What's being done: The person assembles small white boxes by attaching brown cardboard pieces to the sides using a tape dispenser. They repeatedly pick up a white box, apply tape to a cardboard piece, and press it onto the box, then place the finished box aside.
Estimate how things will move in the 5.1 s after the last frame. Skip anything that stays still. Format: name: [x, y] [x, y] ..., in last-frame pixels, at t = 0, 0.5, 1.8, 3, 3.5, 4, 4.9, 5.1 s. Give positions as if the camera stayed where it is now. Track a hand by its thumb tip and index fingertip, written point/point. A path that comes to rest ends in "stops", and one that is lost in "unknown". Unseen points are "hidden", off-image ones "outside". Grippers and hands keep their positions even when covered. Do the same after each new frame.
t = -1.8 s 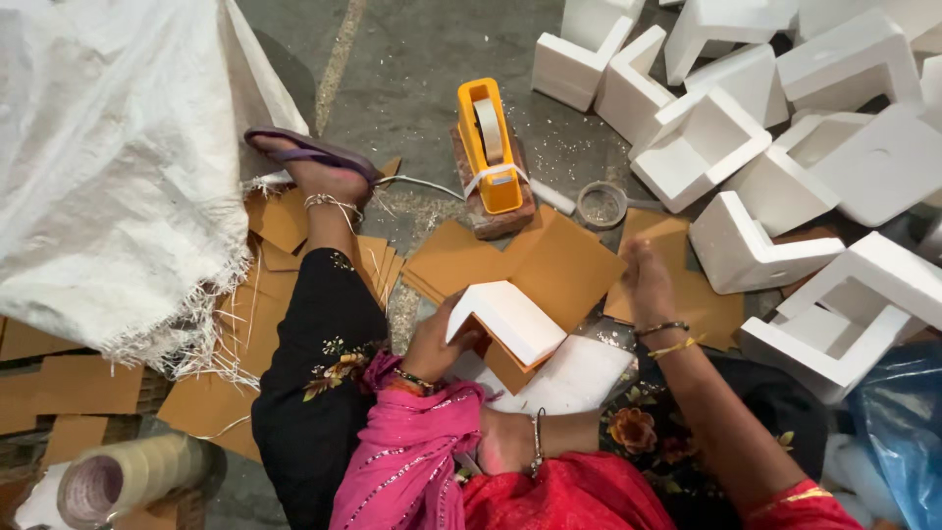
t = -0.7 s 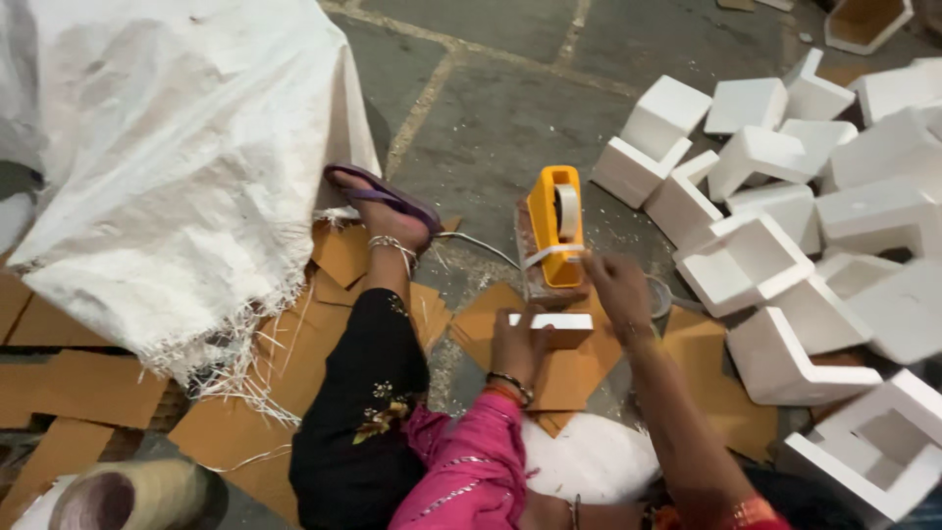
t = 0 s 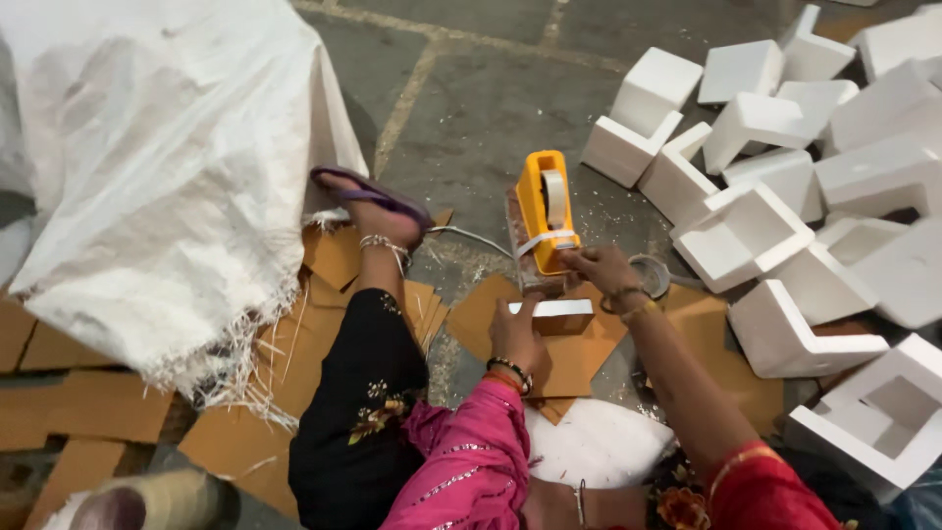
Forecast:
white foam corner box: [551, 311] [607, 369] [562, 314] [569, 323] [600, 366] [562, 296] [557, 301] [561, 304]
brown cardboard outer piece: hidden hidden hidden hidden [591, 350] [522, 348] hidden hidden
brown cardboard liner piece: [559, 353] [592, 391] [566, 358] [569, 365] [571, 345] [572, 327] [560, 350] [565, 360]
left hand: [535, 334]/[541, 297] [579, 368]/[601, 350] [558, 326]/[558, 298] [563, 337]/[572, 313] [596, 400]/[626, 393] [542, 324]/[530, 291] [548, 309]/[551, 287] [553, 316]/[555, 292]
right hand: [571, 261]/[570, 268] [616, 337]/[616, 331] [575, 220]/[588, 223] [575, 275]/[581, 272] [620, 345]/[623, 333] [605, 318]/[609, 314] [576, 318]/[575, 328] [569, 328]/[589, 325]

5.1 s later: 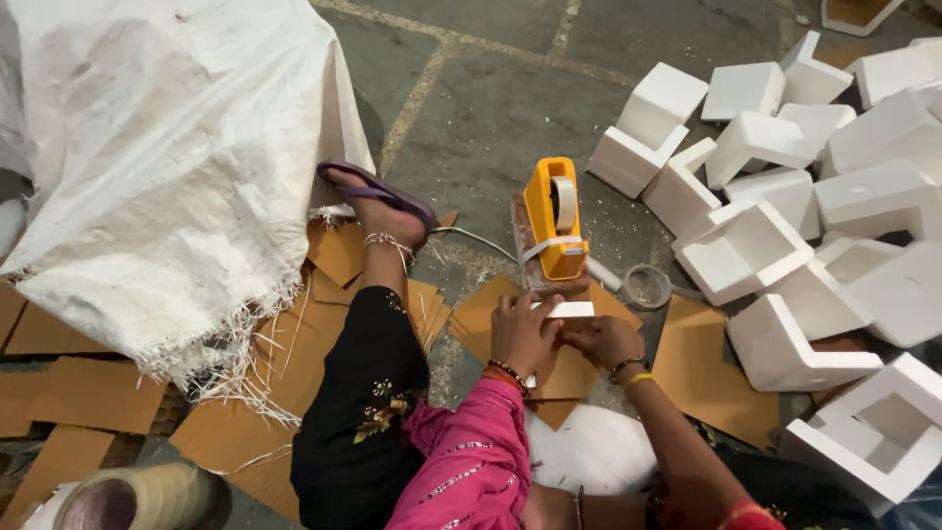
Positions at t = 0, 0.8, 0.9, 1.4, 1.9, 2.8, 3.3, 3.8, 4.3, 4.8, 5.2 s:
white foam corner box: [564, 312] [569, 319] [574, 316] [610, 382] [557, 365] [578, 345] [580, 345] [616, 374] [615, 420] hidden hidden
white foam corner box: [784, 350] [784, 350] [784, 350] [784, 350] [784, 350] [784, 350] [784, 350] [784, 350] [784, 350] [784, 350] [762, 331]
brown cardboard outer piece: hidden hidden hidden [600, 345] [563, 369] [597, 356] [603, 359] [639, 387] [640, 433] hidden hidden
brown cardboard liner piece: [565, 368] [568, 364] [574, 360] [625, 411] hidden hidden hidden hidden hidden hidden hidden
left hand: [556, 323]/[560, 300] [557, 327]/[566, 302] [561, 326]/[571, 303] [588, 390]/[598, 370] [563, 352]/[541, 302] [581, 323]/[567, 305] [582, 326]/[567, 306] [632, 441]/[663, 399] [626, 496]/[652, 440] [500, 367]/[494, 346] [470, 293]/[470, 279]
right hand: [569, 336]/[589, 334] [575, 284]/[585, 279] [577, 299]/[584, 290] [639, 333]/[624, 313] [610, 339]/[602, 313] [581, 333]/[610, 299] [574, 280]/[582, 281] [640, 419]/[627, 354] [626, 398]/[606, 351] [734, 298]/[720, 279] [786, 341]/[738, 324]

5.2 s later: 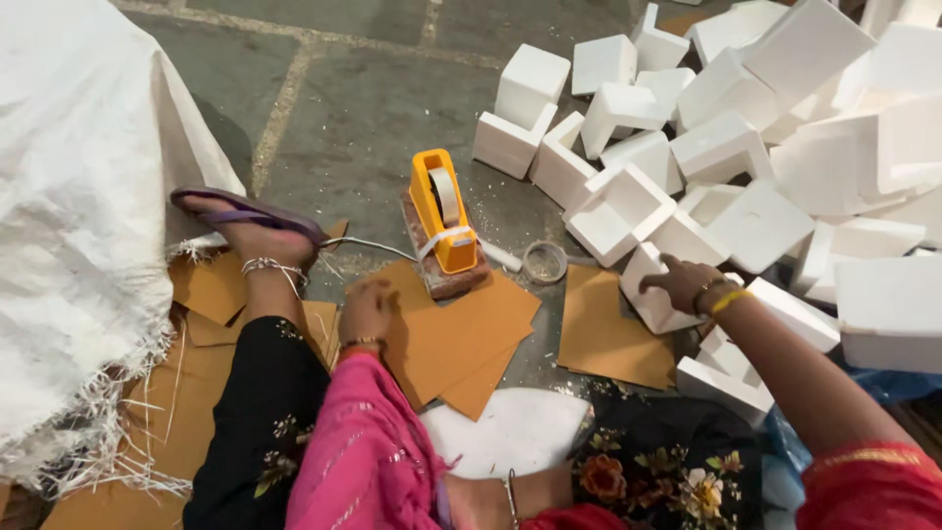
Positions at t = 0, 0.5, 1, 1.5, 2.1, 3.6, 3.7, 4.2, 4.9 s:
white foam corner box: [662, 289] [640, 263] [495, 366] [478, 368] [486, 369] [503, 346] [507, 343] [496, 382] [462, 331]
brown cardboard outer piece: [449, 324] [454, 354] [433, 342] [441, 343] [450, 337] hidden hidden [529, 329] [461, 319]
brown cardboard liner piece: [606, 331] [606, 331] [606, 331] [606, 331] [622, 342] [501, 383] [505, 375] [494, 423] [479, 384]
left hand: [387, 297]/[385, 282] [396, 320]/[372, 300] [396, 328]/[393, 315] [467, 360]/[451, 328] [458, 353]/[447, 321] [480, 348]/[455, 331] [475, 349]/[459, 325] [458, 374]/[445, 338] [463, 333]/[443, 304]
right hand: [684, 294]/[643, 286] [684, 312]/[661, 291] [516, 342]/[530, 319] [484, 350]/[484, 314] [556, 372]/[576, 315] [503, 453]/[480, 393] [503, 445]/[484, 409] [592, 288]/[580, 287] [495, 297]/[482, 315]

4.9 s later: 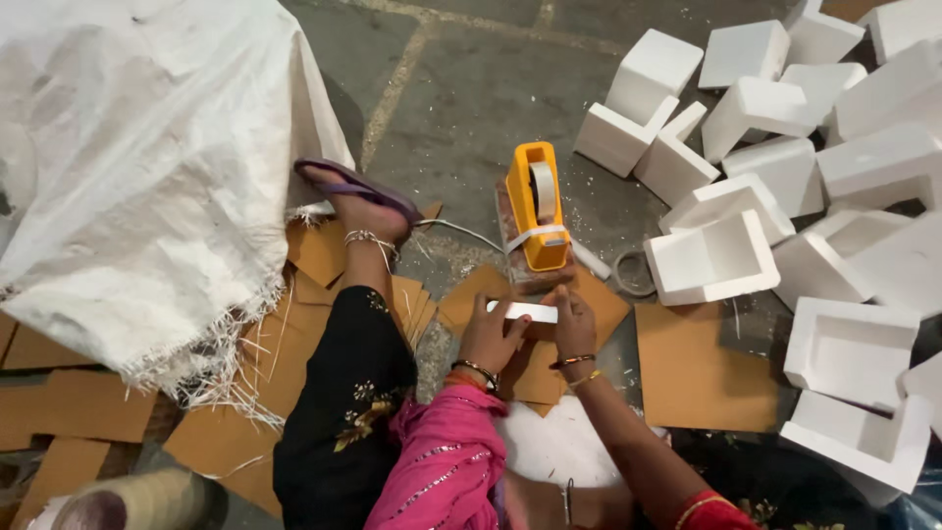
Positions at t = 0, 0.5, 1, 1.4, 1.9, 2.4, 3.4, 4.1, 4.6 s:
white foam corner box: [523, 314] [522, 288] [528, 293] [537, 309] [527, 291] [520, 300] [540, 278] [563, 318] [554, 334]
brown cardboard liner piece: [533, 368] [531, 333] [536, 341] [539, 352] [541, 333] [535, 345] [544, 331] [564, 362] [560, 370]
left hand: [524, 315]/[507, 283] [518, 297]/[510, 276] [513, 309]/[514, 276] [510, 323]/[525, 293] [494, 320]/[483, 295] [525, 298]/[526, 265] [532, 295]/[542, 265] [545, 316]/[565, 300] [521, 351]/[539, 334]
right hand: [562, 283]/[546, 299] [558, 267]/[573, 284] [547, 302]/[561, 280] [557, 292]/[555, 285] [575, 332]/[572, 311] [566, 315]/[572, 295] [553, 305]/[571, 282] [574, 292]/[578, 286] [588, 325]/[579, 318]

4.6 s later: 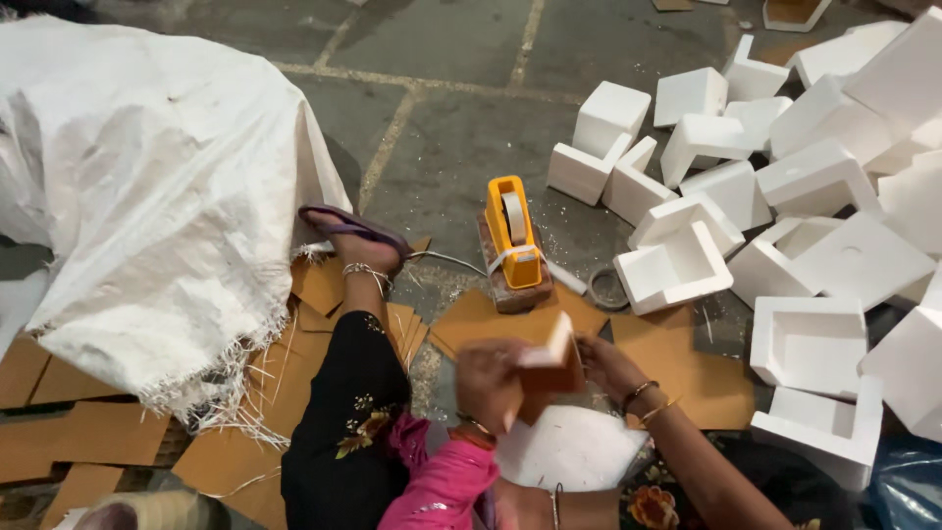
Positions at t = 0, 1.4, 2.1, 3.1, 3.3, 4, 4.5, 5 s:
white foam corner box: [545, 353] [525, 311] [560, 362] [529, 357] [541, 351] [553, 348] [561, 351] [590, 449]
brown cardboard outer piece: hidden hidden hidden [544, 357] [562, 348] [572, 352] [576, 365] [618, 473]
brown cardboard liner piece: [549, 383] [537, 356] [546, 392] hidden hidden hidden hidden hidden
left hand: [510, 366]/[525, 348] [518, 327]/[516, 298] [533, 369]/[557, 356] [521, 345]/[500, 307] [529, 337]/[515, 306] [552, 338]/[532, 310] [561, 372]/[547, 330] [560, 515]/[573, 448]
right hand: [580, 346]/[571, 341] [548, 337]/[565, 320] [573, 344]/[566, 332] [550, 248]/[554, 250] [548, 255]/[559, 259] [541, 262]/[556, 268] [568, 297]/[559, 297] [600, 387]/[585, 374]

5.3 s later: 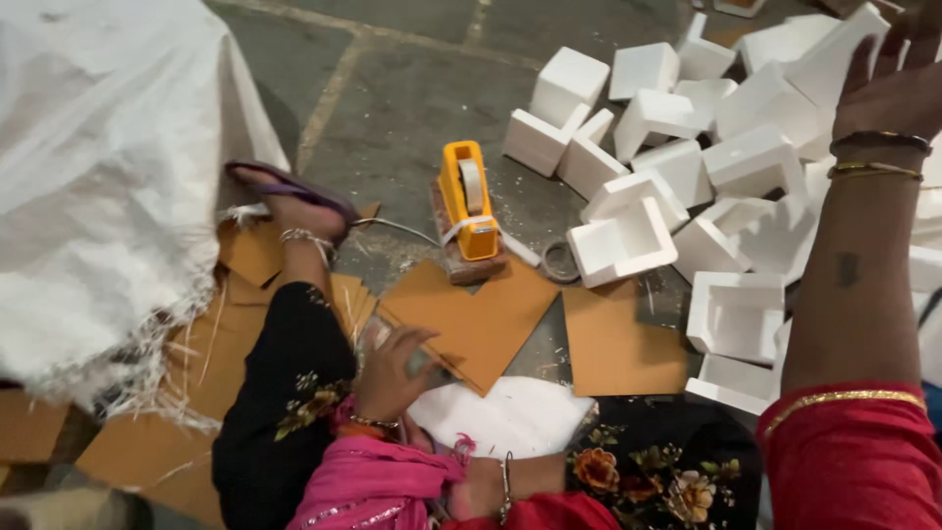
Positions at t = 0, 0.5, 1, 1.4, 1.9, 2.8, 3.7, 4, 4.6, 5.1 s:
white foam corner box: [621, 241] [617, 253] [506, 320] [505, 334] [498, 335] [491, 320] [516, 325] [512, 324] [493, 326] [471, 308]
brown cardboard outer piece: [471, 317] [477, 328] [446, 309] [450, 314] [478, 357] [535, 310] [531, 295] [535, 295] [499, 308] hidden
brown cardboard liner piece: [615, 346] [615, 346] [615, 346] [615, 346] [615, 346] [479, 343] [515, 361] [517, 361] [497, 370] [487, 353]
left hand: [444, 368]/[438, 338] [416, 329]/[409, 316] [424, 310]/[412, 293] [413, 308]/[410, 294] [480, 330]/[464, 304] [267, 192]/[290, 175] [496, 336]/[477, 315] [495, 331]/[473, 304] [467, 346]/[455, 302] [466, 315]/[463, 295]
right hand: [781, 135]/[767, 110] [643, 293]/[614, 262] [534, 307]/[552, 286] [527, 329]/[529, 292] [523, 327]/[526, 288] [503, 400]/[487, 339] [529, 433]/[504, 369] [530, 397]/[522, 379] [530, 324]/[529, 320] [507, 239]/[499, 240]

